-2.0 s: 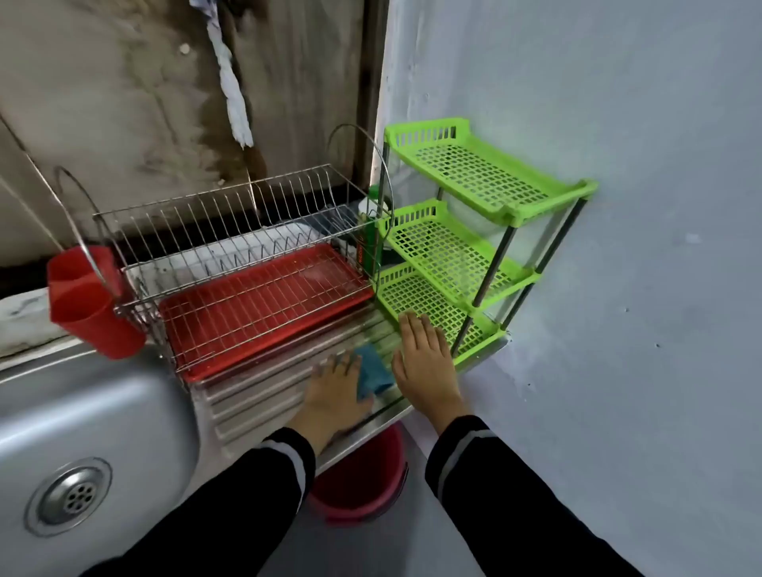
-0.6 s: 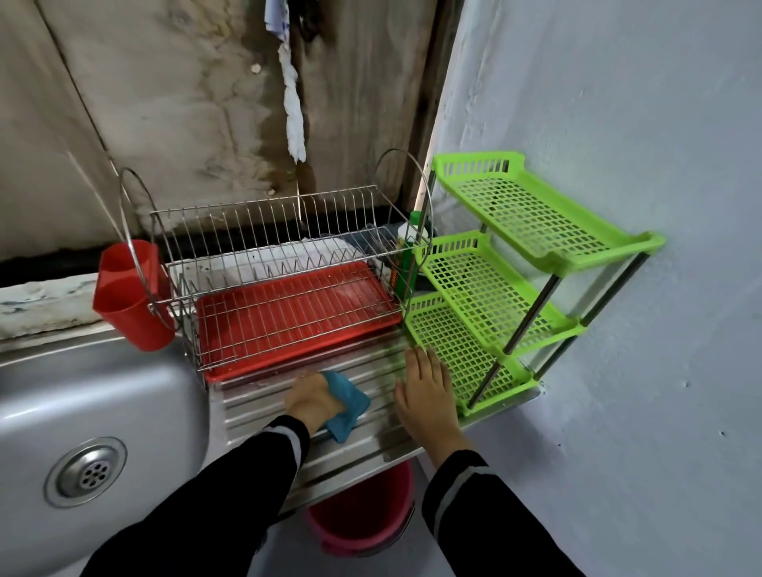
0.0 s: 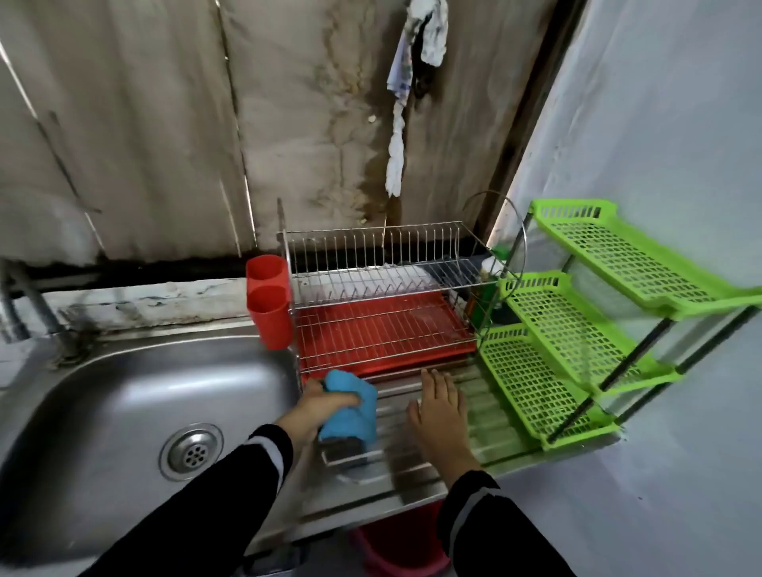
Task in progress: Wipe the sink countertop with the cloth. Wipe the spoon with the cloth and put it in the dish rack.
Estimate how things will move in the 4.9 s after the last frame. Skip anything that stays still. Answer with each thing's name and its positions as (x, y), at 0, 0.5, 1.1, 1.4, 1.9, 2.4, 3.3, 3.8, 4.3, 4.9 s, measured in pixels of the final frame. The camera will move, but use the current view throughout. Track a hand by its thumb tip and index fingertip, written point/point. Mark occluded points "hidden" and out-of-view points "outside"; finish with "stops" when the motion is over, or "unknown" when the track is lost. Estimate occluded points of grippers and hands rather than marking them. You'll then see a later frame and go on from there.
blue cloth: (351, 407) (160, 439) outside outside outside outside outside outside outside outside
left hand: (365, 404)/(347, 389) (166, 424)/(171, 426) outside outside outside outside outside outside outside outside
right hand: (415, 399)/(425, 377) (237, 425)/(266, 407) (49, 448)/(67, 405) outside/(6, 425) outside outside outside outside outside outside

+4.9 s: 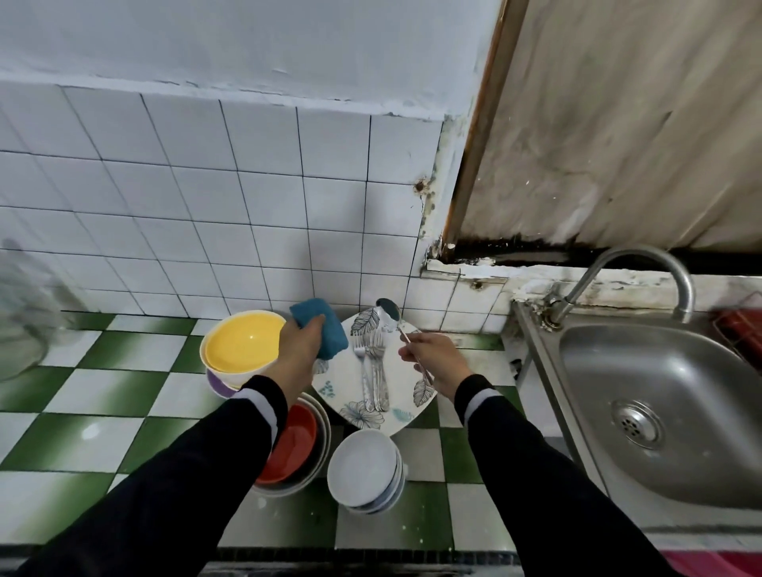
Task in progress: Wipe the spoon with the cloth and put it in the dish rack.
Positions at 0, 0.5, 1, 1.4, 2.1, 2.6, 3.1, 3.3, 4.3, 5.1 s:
blue cloth: (321, 327) (325, 293) (374, 313) (372, 317) (339, 332) (353, 334) (336, 317) (326, 310) (358, 348) (349, 373)
metal spoon: (404, 337) (389, 337) (394, 346) (391, 347) (376, 339) (367, 336) (360, 342) (365, 341) (356, 355) (371, 337)
left hand: (321, 317)/(309, 316) (334, 301)/(328, 299) (361, 330)/(376, 306) (357, 334)/(377, 310) (333, 325)/(337, 322) (343, 322)/(358, 320) (324, 309)/(337, 304) (325, 305)/(328, 300) (364, 342)/(361, 332) (353, 366)/(354, 355)
right hand: (408, 352)/(400, 343) (398, 351)/(389, 340) (393, 352)/(380, 344) (386, 351)/(378, 344) (385, 353)/(373, 355) (373, 350)/(368, 360) (372, 358)/(364, 364) (376, 359)/(372, 362) (352, 308)/(358, 312) (386, 287)/(386, 294)

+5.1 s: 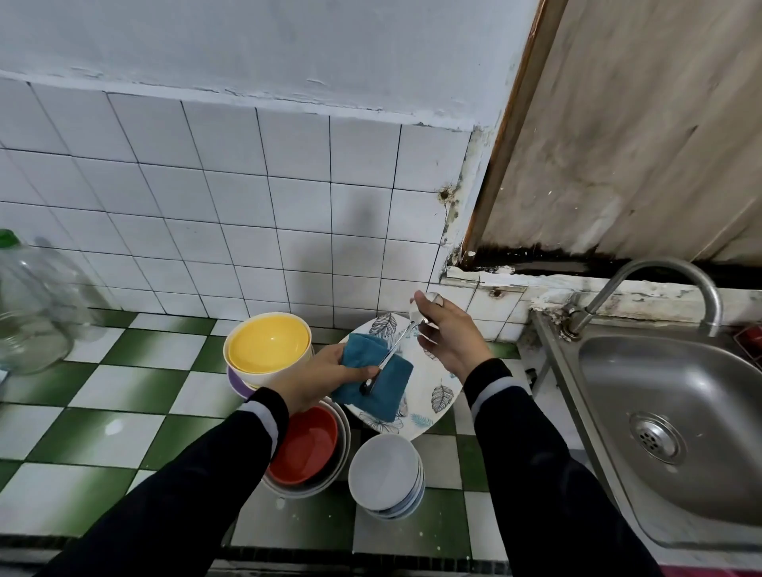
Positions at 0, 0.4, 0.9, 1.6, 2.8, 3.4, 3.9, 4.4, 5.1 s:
blue cloth: (374, 377) (346, 326) (382, 326) (377, 330) (372, 340) (365, 360) (381, 399) (343, 306) (360, 316)
metal spoon: (396, 343) (391, 346) (405, 326) (402, 329) (395, 332) (392, 334) (389, 345) (391, 351) (393, 353)
left hand: (379, 371)/(379, 359) (356, 334)/(349, 334) (388, 350)/(388, 313) (379, 348)/(379, 312) (363, 355)/(373, 325) (361, 359)/(356, 348) (386, 381)/(381, 374) (348, 316)/(344, 304) (343, 336)/(361, 311)
right hand: (413, 293)/(412, 300) (419, 315)/(414, 325) (414, 318)/(412, 323) (409, 319)/(407, 322) (407, 329)/(400, 331) (419, 317)/(418, 319) (384, 347)/(374, 351) (387, 353)/(374, 361) (396, 355)/(384, 367)

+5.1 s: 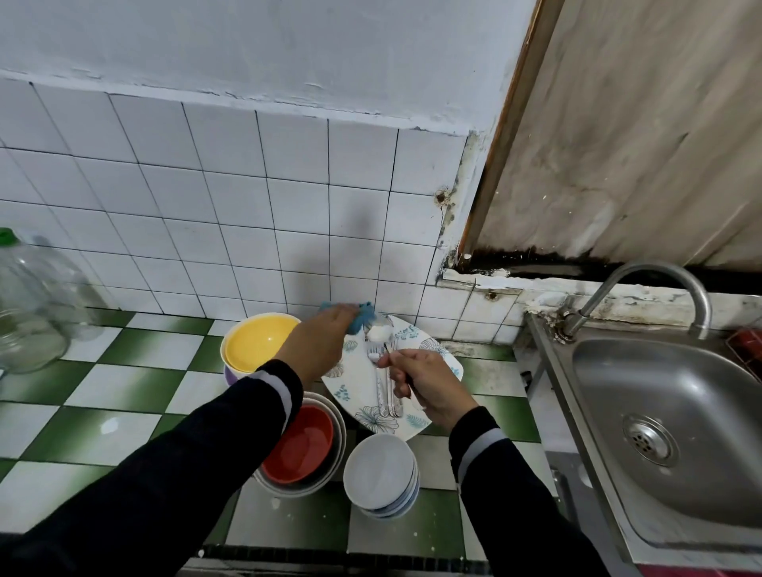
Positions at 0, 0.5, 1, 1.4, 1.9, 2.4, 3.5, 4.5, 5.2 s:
blue cloth: (356, 316) (360, 329) (350, 324) (369, 331) (364, 329) (353, 352) (336, 329) (391, 339) (387, 348)
metal spoon: (388, 352) (380, 351) (379, 360) (380, 362) (382, 361) (377, 358) (404, 351) (403, 361) (396, 340)
left hand: (339, 336)/(357, 311) (340, 315)/(355, 318) (331, 308)/(346, 308) (350, 358)/(365, 330) (346, 349)/(356, 323) (338, 336)/(354, 336) (317, 314)/(328, 310) (384, 370)/(398, 338) (373, 381)/(392, 349)
right hand: (391, 355)/(379, 367) (385, 359)/(375, 379) (386, 363)/(379, 383) (387, 367)/(377, 379) (387, 366)/(378, 380) (379, 363)/(372, 379) (414, 365)/(409, 372) (398, 370)/(389, 349) (401, 354)/(388, 345)

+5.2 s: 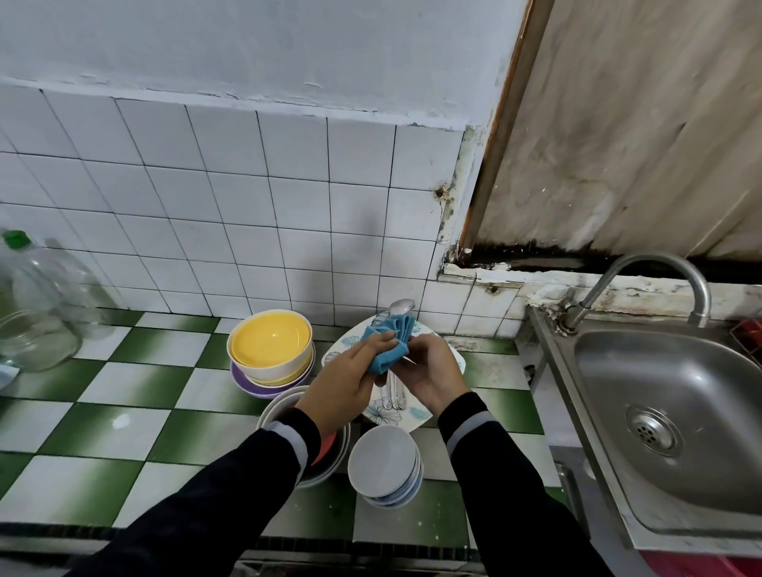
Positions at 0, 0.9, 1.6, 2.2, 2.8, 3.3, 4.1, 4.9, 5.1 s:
blue cloth: (388, 340) (338, 368) (341, 317) (568, 339) outside outside outside outside outside
metal spoon: (396, 332) (377, 329) (391, 340) (644, 367) outside outside outside outside outside
left hand: (375, 372)/(393, 340) (326, 348)/(334, 346) (325, 301)/(342, 304) (581, 341)/(581, 317) outside outside outside outside outside
right hand: (402, 346)/(390, 337) (378, 330)/(376, 337) (394, 346)/(389, 346) (641, 363)/(633, 357) outside outside outside outside outside

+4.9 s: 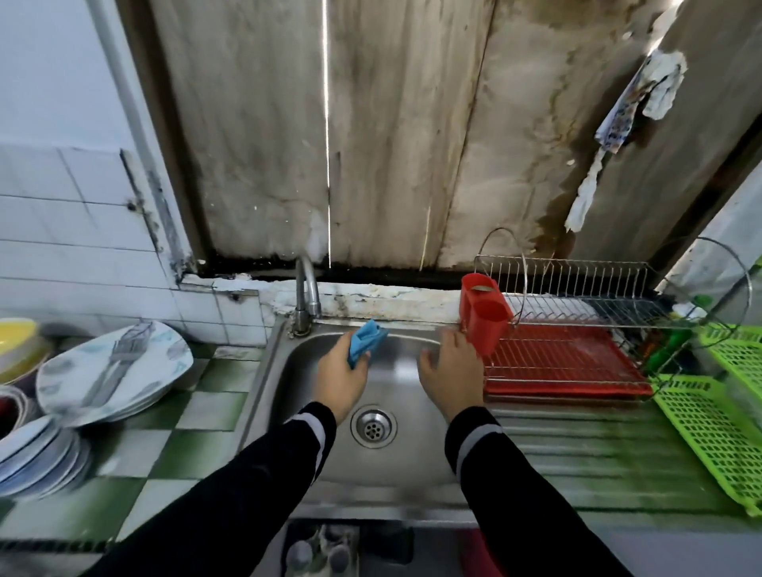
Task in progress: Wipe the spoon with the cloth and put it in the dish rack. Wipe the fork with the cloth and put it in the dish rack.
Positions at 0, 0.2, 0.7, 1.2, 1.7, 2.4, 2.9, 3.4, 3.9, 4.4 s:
blue cloth: (366, 341) (333, 362) (183, 417) outside outside outside outside outside (31, 337) (34, 348)
metal fork: (119, 366) (119, 366) (119, 366) (119, 366) (119, 366) (119, 366) (116, 370) (134, 358) (39, 356) (31, 365)
left hand: (365, 354)/(366, 335) (330, 376)/(334, 354) (180, 433)/(180, 408) outside outside (1, 353)/outside outside outside/(2, 339) (18, 356)/(39, 336) (10, 367)/(49, 348)
right hand: (425, 351)/(436, 337) (384, 371)/(395, 354) (253, 422)/(262, 403) (87, 449)/(108, 435) (79, 413)/(96, 409) (105, 380)/(121, 385) (111, 383)/(130, 381) (127, 371)/(129, 371) (36, 369)/(18, 360) (33, 375)/(14, 371)

